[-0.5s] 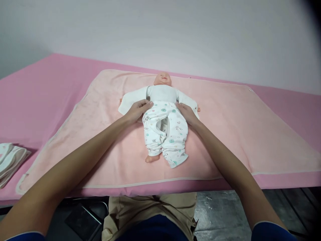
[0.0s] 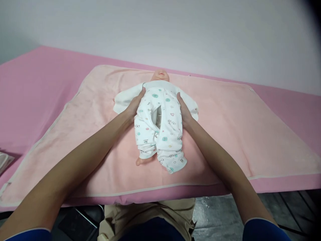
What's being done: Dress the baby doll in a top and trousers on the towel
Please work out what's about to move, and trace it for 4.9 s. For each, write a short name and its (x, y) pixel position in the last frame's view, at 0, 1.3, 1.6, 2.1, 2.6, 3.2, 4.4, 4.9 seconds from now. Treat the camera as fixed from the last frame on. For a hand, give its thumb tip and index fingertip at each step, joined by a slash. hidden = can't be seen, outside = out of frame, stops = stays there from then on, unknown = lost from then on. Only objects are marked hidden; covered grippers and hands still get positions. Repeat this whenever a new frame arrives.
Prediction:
white patterned baby trousers: (160, 124) (161, 116) (162, 121) (162, 126) (162, 128) (161, 130) (160, 137) (160, 132)
left hand: (146, 89)/(153, 100) (146, 153)/(140, 145) (133, 162)/(128, 153) (131, 177)/(132, 166) (161, 193)/(154, 177) (133, 182)/(130, 170) (158, 98)/(150, 95) (148, 86)/(149, 97)
right hand: (177, 94)/(168, 103) (158, 155)/(159, 156) (160, 164)/(159, 162) (159, 171)/(160, 173) (187, 169)/(189, 162) (161, 199)/(164, 187) (167, 101)/(175, 99) (177, 94)/(172, 102)

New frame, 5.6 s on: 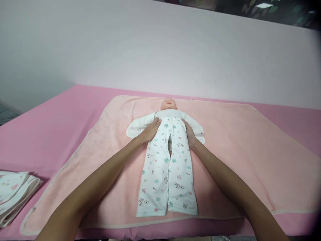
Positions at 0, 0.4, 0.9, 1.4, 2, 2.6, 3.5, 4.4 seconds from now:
white patterned baby trousers: (169, 162) (165, 162) (165, 153) (168, 164) stops
left hand: (162, 119)/(159, 126) (156, 118)/(153, 125) (159, 115)/(156, 119) (118, 171)/(114, 159) (132, 147)/(130, 148) (130, 142)/(123, 140) (144, 115)/(143, 119) (163, 121)/(161, 121)
right hand: (180, 119)/(174, 124) (181, 119)/(183, 126) (181, 121)/(182, 121) (260, 164)/(259, 155) (199, 102)/(187, 106) (205, 122)/(196, 129) (203, 120)/(201, 124) (177, 127)/(174, 124)

